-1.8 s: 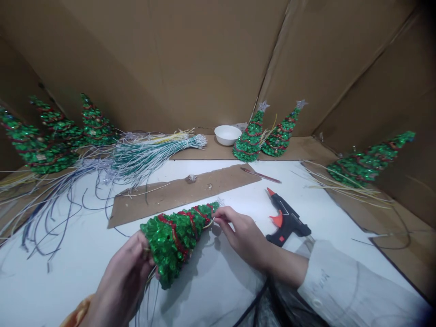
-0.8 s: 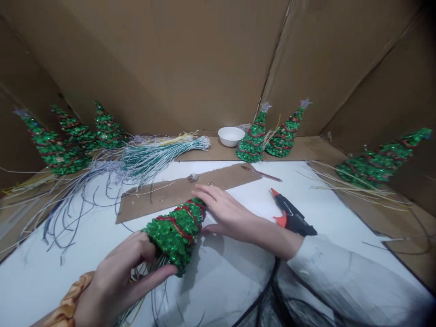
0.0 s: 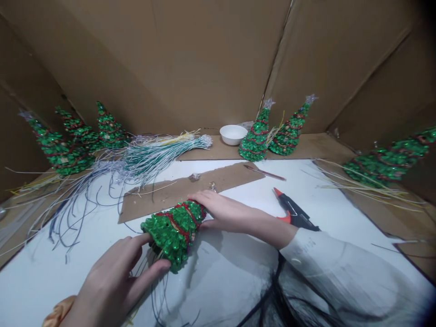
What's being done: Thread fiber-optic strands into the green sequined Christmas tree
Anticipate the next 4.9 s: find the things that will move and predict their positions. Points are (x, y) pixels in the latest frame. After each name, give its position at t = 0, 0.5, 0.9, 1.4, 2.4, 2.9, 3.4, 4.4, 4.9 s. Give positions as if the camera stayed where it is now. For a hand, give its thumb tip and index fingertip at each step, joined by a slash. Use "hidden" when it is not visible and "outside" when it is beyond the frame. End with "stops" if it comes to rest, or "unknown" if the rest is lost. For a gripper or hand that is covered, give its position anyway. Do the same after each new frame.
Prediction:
green sequined Christmas tree: (174, 231) (174, 229) (173, 230) (174, 228) (187, 210) (195, 218) (191, 219) (200, 227) (199, 228)
black and orange hot glue gun: (293, 213) (293, 213) (293, 213) (293, 213) (295, 219) (314, 204) (290, 208) (243, 191) (232, 191)
small bunch of fiber-optic strands: (151, 282) (156, 292) (158, 294) (161, 305) (155, 278) (176, 282) (172, 282) hidden hidden
left hand: (164, 267)/(157, 243) (166, 257)/(157, 252) (166, 257)/(171, 245) (168, 260)/(169, 269) (186, 204)/(177, 231) (188, 225)/(178, 251) (188, 229)/(175, 255) unknown
right hand: (200, 227)/(187, 201) (200, 228)/(187, 200) (198, 229)/(187, 201) (200, 228)/(186, 198) (286, 227)/(280, 220) (297, 222)/(310, 218) (281, 222)/(284, 220) (227, 216)/(228, 210) (223, 212)/(225, 198)

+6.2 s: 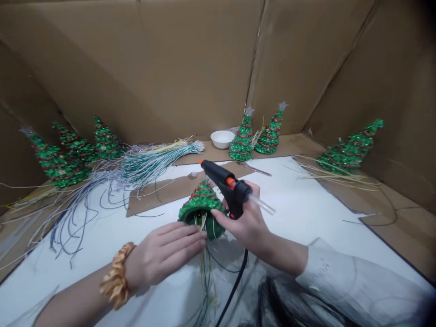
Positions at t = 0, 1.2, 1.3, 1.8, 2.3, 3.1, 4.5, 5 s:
green sequined Christmas tree: (203, 208) (225, 161) (224, 161) (223, 157) (224, 163) (226, 171) (224, 173) (224, 175)
black and orange hot glue gun: (230, 187) (286, 150) (285, 151) (285, 156) (293, 157) (259, 178) (248, 179) (246, 180)
small bunch of fiber-optic strands: (206, 263) (242, 201) (242, 201) (240, 199) (242, 203) (246, 210) (253, 226) (253, 228)
left hand: (186, 252)/(204, 244) (230, 185)/(223, 193) (229, 184)/(223, 192) (227, 182)/(224, 189) unknown
right hand: (215, 210)/(228, 190) (290, 145)/(273, 162) (290, 146)/(273, 163) (285, 161)/(269, 171) (296, 194)/(278, 180) (249, 184)/(258, 201) (240, 185)/(247, 198) (240, 186)/(248, 200)

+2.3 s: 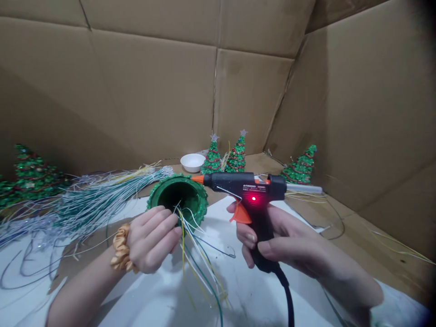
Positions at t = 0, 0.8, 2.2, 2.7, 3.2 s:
green sequined Christmas tree: (185, 205) (189, 213) stops
black and orange hot glue gun: (252, 199) (225, 218) (216, 216) stops
small bunch of fiber-optic strands: (207, 260) (213, 266) (223, 284) stops
right hand: (259, 249)/(242, 226) (214, 229)/(226, 248) (206, 227)/(217, 239) (207, 229)/(218, 242) (207, 228)/(217, 237)

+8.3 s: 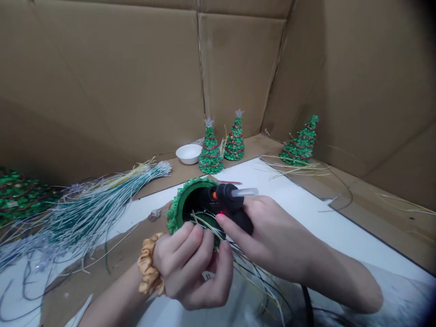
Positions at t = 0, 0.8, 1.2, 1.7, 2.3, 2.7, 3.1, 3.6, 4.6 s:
green sequined Christmas tree: (192, 204) (191, 208) (192, 209) (194, 210) (198, 215) (192, 210) (192, 210) (193, 210) (186, 238)
black and orange hot glue gun: (227, 203) (269, 188) (269, 192) (236, 196) (242, 197) stops
small bunch of fiber-optic strands: (238, 261) (228, 258) (228, 258) (228, 258) (234, 264) (242, 275) (242, 278) (241, 276) (224, 321)
left hand: (217, 239)/(223, 252) (207, 244)/(209, 257) unknown
right hand: (222, 217)/(231, 227) (266, 205)/(258, 196) (273, 223)/(263, 209) (242, 218)/(236, 208) (230, 207)/(227, 190) (205, 219)/(198, 184) (206, 206)/(197, 191) (215, 202)/(195, 190) (209, 227)/(194, 205)

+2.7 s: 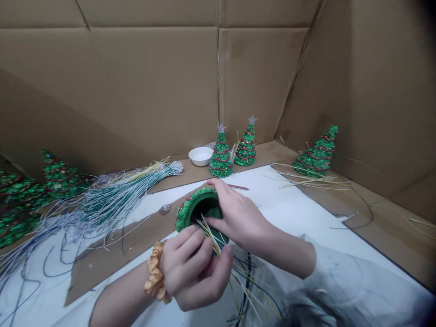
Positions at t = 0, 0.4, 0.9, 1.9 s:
green sequined Christmas tree: (198, 209) (198, 209) (198, 209) (190, 232)
small bunch of fiber-optic strands: (236, 272) (235, 274) (234, 273) (215, 306)
left hand: (221, 243)/(228, 254) (222, 247)/(227, 250) (220, 252)/(227, 245) (209, 255)/(216, 242)
right hand: (209, 218)/(205, 186) (211, 207)/(204, 192) (220, 204)/(202, 191) (212, 226)/(200, 204)

